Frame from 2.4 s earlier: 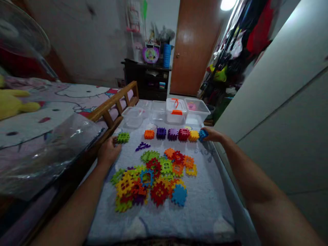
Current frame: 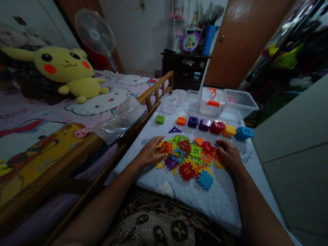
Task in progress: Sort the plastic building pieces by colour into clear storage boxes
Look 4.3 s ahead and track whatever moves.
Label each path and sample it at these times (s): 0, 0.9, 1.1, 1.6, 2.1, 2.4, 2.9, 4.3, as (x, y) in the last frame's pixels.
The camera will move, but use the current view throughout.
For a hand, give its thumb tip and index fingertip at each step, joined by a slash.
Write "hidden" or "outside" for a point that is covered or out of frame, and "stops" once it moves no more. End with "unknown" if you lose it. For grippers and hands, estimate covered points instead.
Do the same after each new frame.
left hand: (165, 155)/(166, 137) (192, 158)/(196, 152) (185, 151)/(191, 148) (194, 150)/(195, 147) (189, 142)/(192, 134) (188, 145)/(190, 137) (187, 150)/(192, 140) (189, 151)/(192, 141)
right hand: (218, 147)/(216, 144) (219, 147)/(215, 144) (219, 147)/(215, 144) (212, 151)/(210, 146) (206, 156)/(207, 150) (205, 163)/(207, 159) (213, 149)/(209, 150) (203, 149)/(199, 148)

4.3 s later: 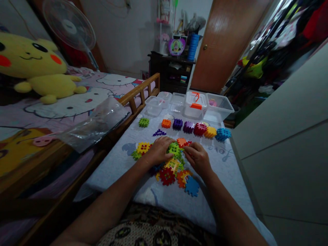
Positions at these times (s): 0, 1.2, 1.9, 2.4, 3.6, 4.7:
left hand: (172, 154)/(176, 143) (172, 153)/(177, 146) (170, 153)/(176, 143) (172, 152)/(176, 143) (169, 144)/(176, 131) (154, 127)/(161, 118)
right hand: (185, 151)/(181, 150) (200, 145)/(197, 144) stops

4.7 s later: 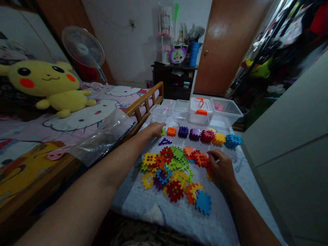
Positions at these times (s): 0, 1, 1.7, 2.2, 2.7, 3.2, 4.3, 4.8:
orange square window piece: (201, 159) (204, 158) (215, 161) (212, 163) (212, 163) (212, 160) (215, 153) (174, 129)
left hand: (159, 136)/(166, 126) (158, 146)/(157, 143) (155, 144)/(154, 143) (155, 145)/(154, 144) stops
right hand: (210, 156)/(207, 156) (200, 166)/(200, 152) (211, 163)/(216, 159) (211, 167)/(213, 161) (209, 168)/(211, 160) (208, 164)/(210, 157) (211, 158)/(212, 149) (172, 135)/(175, 127)

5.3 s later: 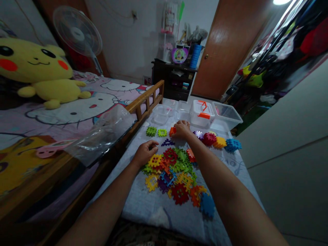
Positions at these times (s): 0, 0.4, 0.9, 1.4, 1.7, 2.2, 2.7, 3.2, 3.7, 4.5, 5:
red square frame piece: (202, 162) (202, 162) (202, 162) (203, 158) (211, 152) (214, 157) stops
red square frame piece: (201, 160) (201, 160) (201, 160) (201, 160) (201, 160) (201, 160) (207, 164) (210, 161) (214, 156) stops
right hand: (171, 136)/(175, 129) (172, 137)/(174, 130) (194, 148)/(193, 139) (198, 165)/(199, 154) (211, 154)/(207, 156) (214, 156)/(216, 151) (203, 166)/(203, 163) (211, 157)/(208, 161) (215, 158)/(215, 159) (213, 162)/(210, 153) (213, 163)/(212, 151)

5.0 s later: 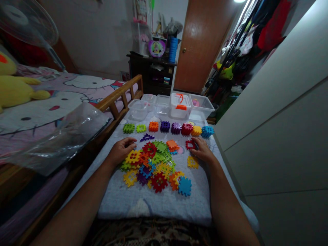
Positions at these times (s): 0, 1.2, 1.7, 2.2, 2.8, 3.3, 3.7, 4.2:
red square frame piece: (191, 145) (188, 126) stops
red square frame piece: (191, 144) (188, 125) stops
solid orange square piece: (172, 145) (172, 145) (172, 145) (172, 145) (172, 145) (173, 147) (174, 148) (183, 146)
right hand: (191, 150)/(190, 140) (189, 130)/(188, 123) (193, 132)/(194, 122) (178, 151)/(174, 144) (178, 151)/(173, 142) (177, 153)/(175, 150) (175, 152)/(176, 149) (186, 148)/(185, 143)

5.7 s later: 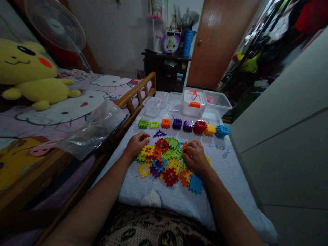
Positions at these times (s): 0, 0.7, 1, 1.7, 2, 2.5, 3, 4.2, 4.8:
red arched window piece: (162, 146) (162, 146) (162, 145) (167, 135) (174, 151) (175, 153) stops
left hand: (149, 139)/(150, 138) (152, 138)/(151, 135) (162, 145)/(161, 136) (166, 138)/(170, 136) (171, 152)/(176, 150) (154, 143)/(154, 137) (153, 138)/(151, 137) stops
right hand: (185, 153)/(183, 153) (195, 149)/(192, 149) (197, 148)/(194, 148) (202, 145)/(199, 145) (196, 146)/(193, 146) (174, 158)/(176, 147) (177, 156)/(176, 148) (177, 160)/(174, 149) (176, 160)/(173, 148)

